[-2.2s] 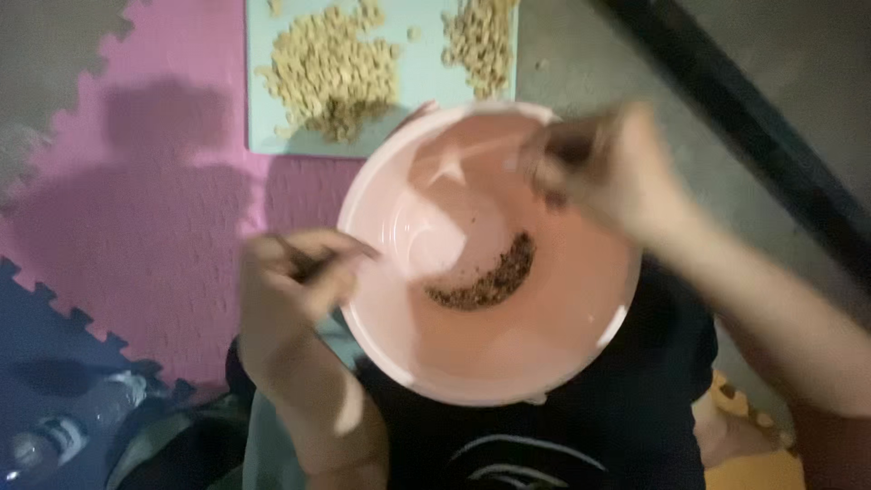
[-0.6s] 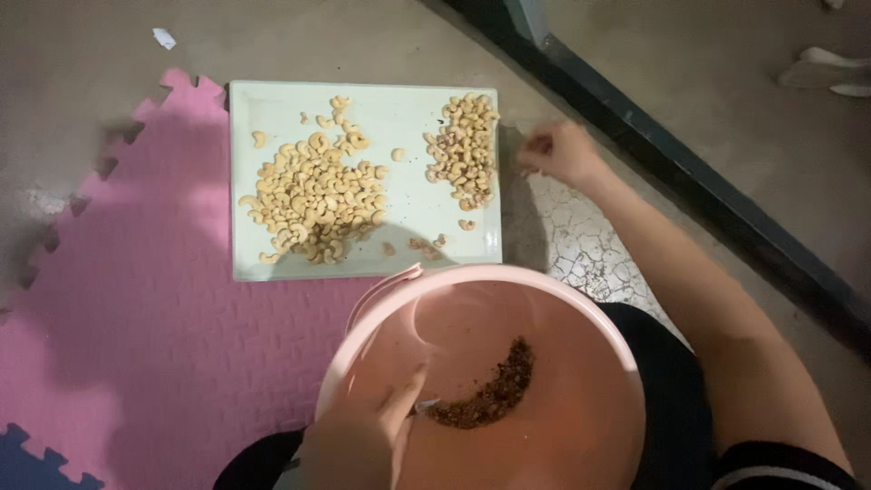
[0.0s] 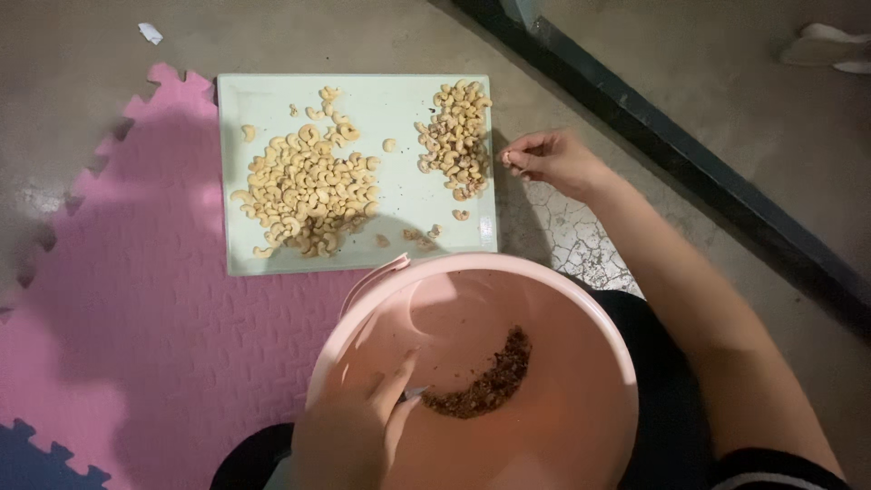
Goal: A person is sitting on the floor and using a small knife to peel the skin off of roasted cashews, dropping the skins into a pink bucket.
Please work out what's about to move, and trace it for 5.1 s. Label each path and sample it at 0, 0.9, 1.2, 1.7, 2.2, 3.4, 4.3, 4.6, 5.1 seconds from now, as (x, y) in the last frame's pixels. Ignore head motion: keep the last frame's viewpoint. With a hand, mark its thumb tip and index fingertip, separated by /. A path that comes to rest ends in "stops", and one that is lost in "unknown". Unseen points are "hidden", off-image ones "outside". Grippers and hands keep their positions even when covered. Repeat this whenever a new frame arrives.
small knife: (411, 393) outside outside outside outside outside outside outside outside
cashew nut: (508, 159) outside outside outside outside (518, 453) (512, 465) (506, 437) (498, 414)
left hand: (414, 395)/(415, 351) outside outside outside outside outside outside outside/(491, 483) outside/(496, 457)
right hand: (507, 158)/(502, 161) outside outside outside outside (530, 467)/(519, 441) (531, 475)/(513, 448) (525, 451)/(515, 431) (514, 427)/(499, 407)

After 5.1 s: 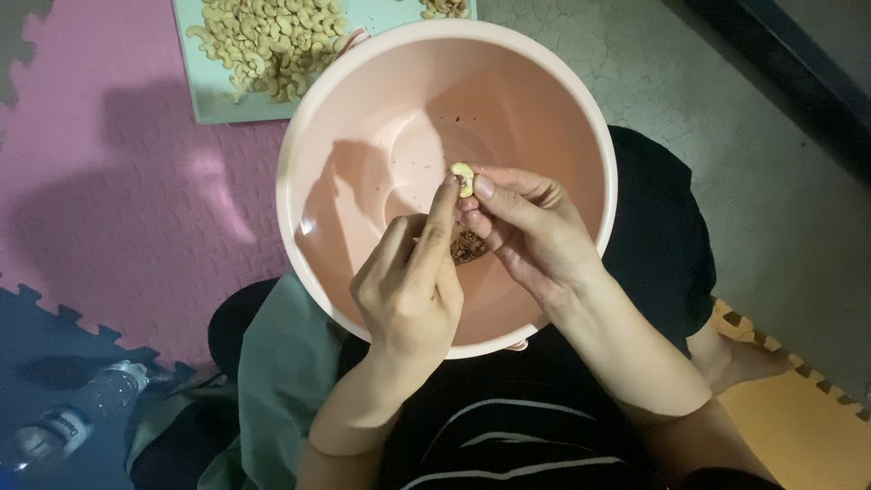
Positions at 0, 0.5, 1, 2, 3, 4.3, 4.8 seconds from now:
small knife: (415, 234) (456, 215) (459, 214) (439, 220) hidden hidden hidden
cashew nut: (464, 178) (472, 196) (472, 193) (461, 190) (468, 201) (476, 191) (474, 177)
left hand: (444, 221)/(452, 180) (446, 222)/(445, 187) (451, 219)/(451, 184) (436, 224)/(440, 182) (414, 233)/(453, 200) (437, 224)/(461, 190) (444, 210)/(461, 175)
right hand: (480, 188)/(465, 172) (489, 201)/(471, 183) (490, 201)/(476, 180) (473, 208)/(466, 179) (477, 213)/(471, 181) (481, 196)/(474, 176) (479, 186)/(477, 163)

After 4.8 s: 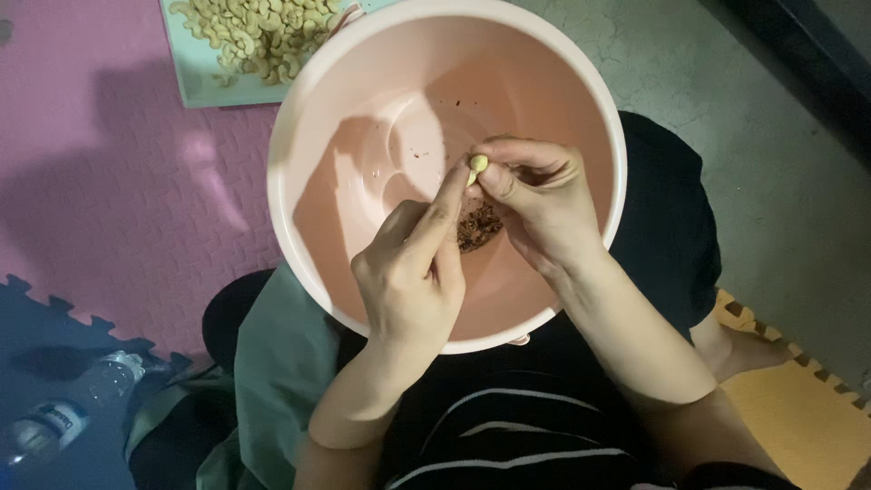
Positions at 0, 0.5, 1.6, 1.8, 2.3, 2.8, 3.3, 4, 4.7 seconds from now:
small knife: hidden hidden (412, 232) (418, 221) (465, 209) (416, 213) (462, 205) (410, 225) (461, 194)
cashew nut: (476, 167) (475, 169) (482, 181) (482, 176) (479, 192) (480, 188) (480, 194) (475, 188) (471, 186)
left hand: (444, 203)/(463, 167) (444, 203)/(459, 167) (422, 209)/(468, 179) (433, 199)/(468, 173) (440, 202)/(466, 176) (443, 201)/(466, 171) (445, 204)/(463, 174) (432, 195)/(465, 160) (434, 196)/(461, 161)
right hand: (482, 178)/(479, 153) (487, 177)/(476, 150) (491, 189)/(476, 164) (489, 183)/(471, 169) (489, 191)/(470, 176) (487, 191)/(468, 180) (496, 190)/(473, 175) (488, 190)/(469, 175) (483, 198)/(459, 173)

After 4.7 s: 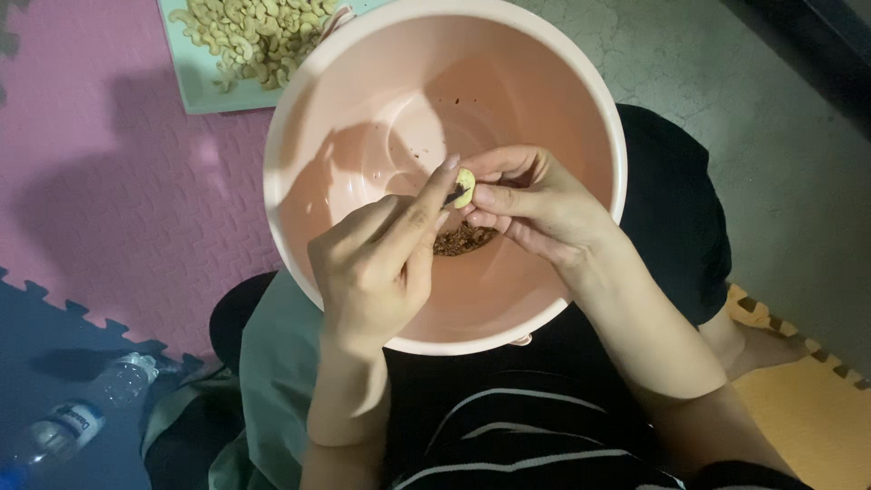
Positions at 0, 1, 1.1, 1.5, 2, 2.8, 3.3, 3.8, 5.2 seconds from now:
small knife: (452, 199) (402, 216) (451, 199) (454, 198) (453, 194) (457, 196) (458, 200) (457, 202) hidden
right hand: (477, 201)/(453, 176) (475, 203)/(467, 181) (477, 203)/(461, 181) (479, 206)/(466, 179) (473, 205)/(464, 184) (481, 194)/(458, 166) (483, 192)/(474, 173) (482, 189)/(475, 171) (484, 207)/(474, 165)

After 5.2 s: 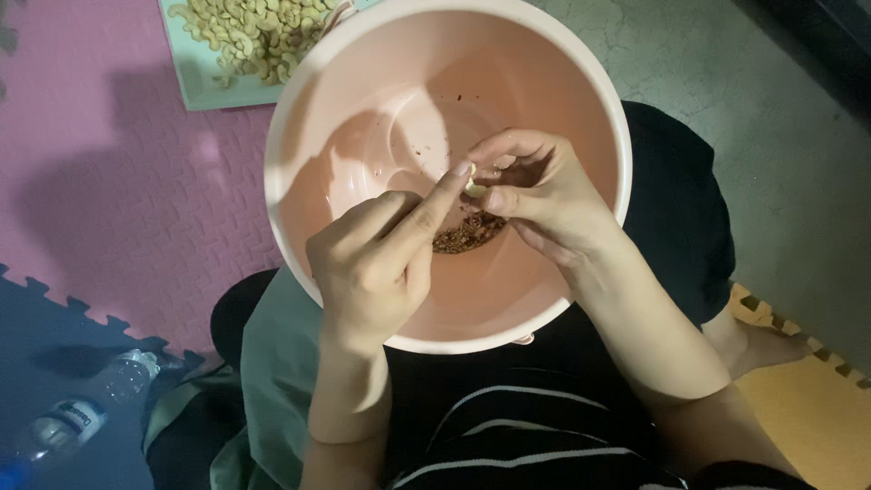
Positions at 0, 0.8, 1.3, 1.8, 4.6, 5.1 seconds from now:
left hand: (412, 195)/(460, 170) (442, 215)/(414, 237) unknown
right hand: (486, 206)/(476, 163) outside outside outside outside (444, 35)/outside

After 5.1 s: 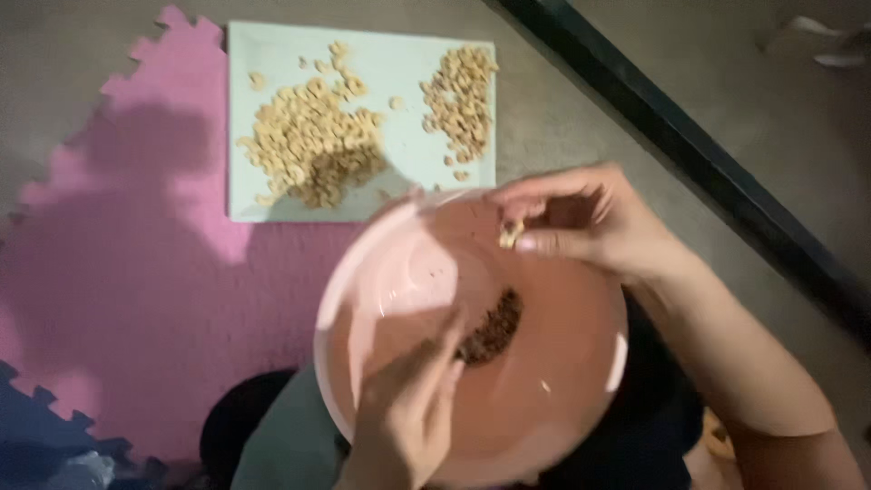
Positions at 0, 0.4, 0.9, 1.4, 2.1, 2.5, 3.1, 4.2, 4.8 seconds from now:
cashew nut: (510, 233) (540, 375) (542, 381) (536, 376) (533, 370) (519, 341) (513, 333) (515, 351) (518, 328)
left hand: (453, 364)/(463, 317) (487, 408)/(526, 384) (482, 411)/(528, 384) (485, 406)/(525, 378) (480, 398)/(522, 377) (479, 379)/(509, 352) (472, 373)/(490, 341) (476, 386)/(507, 351) (477, 369)/(501, 340)
right hand: (519, 245)/(501, 209) (552, 379)/(524, 349) (554, 387)/(539, 366) (550, 382)/(537, 360) (544, 379)/(536, 357) (528, 357)/(522, 331) (529, 343)/(513, 318) (526, 351)/(508, 331) (527, 329)/(508, 313)

